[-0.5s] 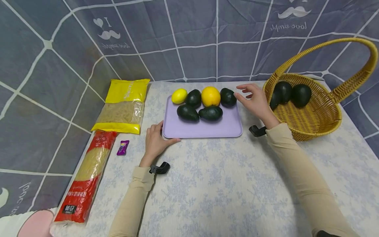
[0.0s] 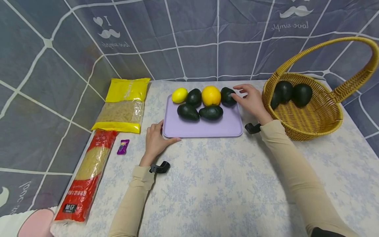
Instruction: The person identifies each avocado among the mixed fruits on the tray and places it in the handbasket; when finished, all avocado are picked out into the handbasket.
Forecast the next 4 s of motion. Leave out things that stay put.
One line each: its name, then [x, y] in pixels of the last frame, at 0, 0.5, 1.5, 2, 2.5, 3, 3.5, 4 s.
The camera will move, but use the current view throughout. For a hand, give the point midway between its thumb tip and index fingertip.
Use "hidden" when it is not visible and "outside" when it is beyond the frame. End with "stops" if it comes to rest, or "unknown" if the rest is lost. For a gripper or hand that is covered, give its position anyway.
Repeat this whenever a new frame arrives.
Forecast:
dark green avocado: [229, 97] [229, 97] [229, 96] [228, 96] [228, 97] [231, 100] [235, 94] [241, 90]
right hand: [232, 91] [229, 92] [225, 94] [224, 95] [224, 96] [226, 98] [229, 90] [238, 87]

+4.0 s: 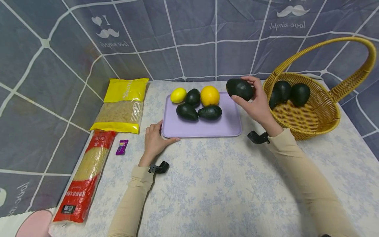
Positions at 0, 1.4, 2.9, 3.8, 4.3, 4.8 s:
dark green avocado: [240, 90] [322, 79] [291, 102] [290, 103] [289, 105] [289, 108]
right hand: [236, 87] [326, 73] [289, 95] [289, 95] [288, 94] [286, 98]

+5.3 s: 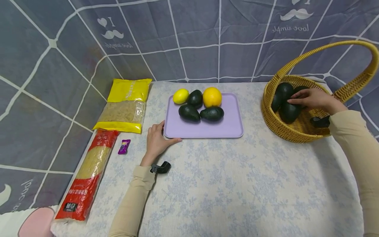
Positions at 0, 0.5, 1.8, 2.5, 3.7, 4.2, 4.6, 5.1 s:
right hand: [289, 100] [293, 98] [243, 106] [223, 107] [214, 112] [213, 113] [212, 114] [212, 118]

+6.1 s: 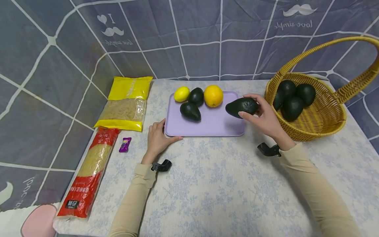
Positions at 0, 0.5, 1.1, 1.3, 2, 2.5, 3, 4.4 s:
dark green avocado: [242, 107] [267, 99] [312, 93] [325, 92] [331, 92] [319, 102] [315, 105] hidden
right hand: [241, 105] [266, 95] [315, 86] [328, 84] [335, 87] [319, 97] [314, 97] unknown

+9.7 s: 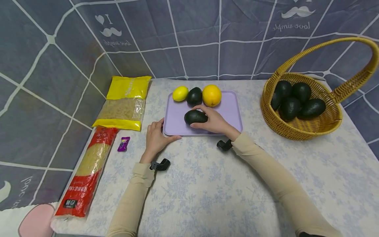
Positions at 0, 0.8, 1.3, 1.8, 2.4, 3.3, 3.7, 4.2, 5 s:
dark green avocado: [196, 118] [208, 106] [235, 101] [281, 96] [299, 96] [288, 106] [288, 109] stops
right hand: [190, 117] [206, 105] [235, 98] [282, 92] [301, 93] [285, 100] [282, 106] [285, 107] [286, 104]

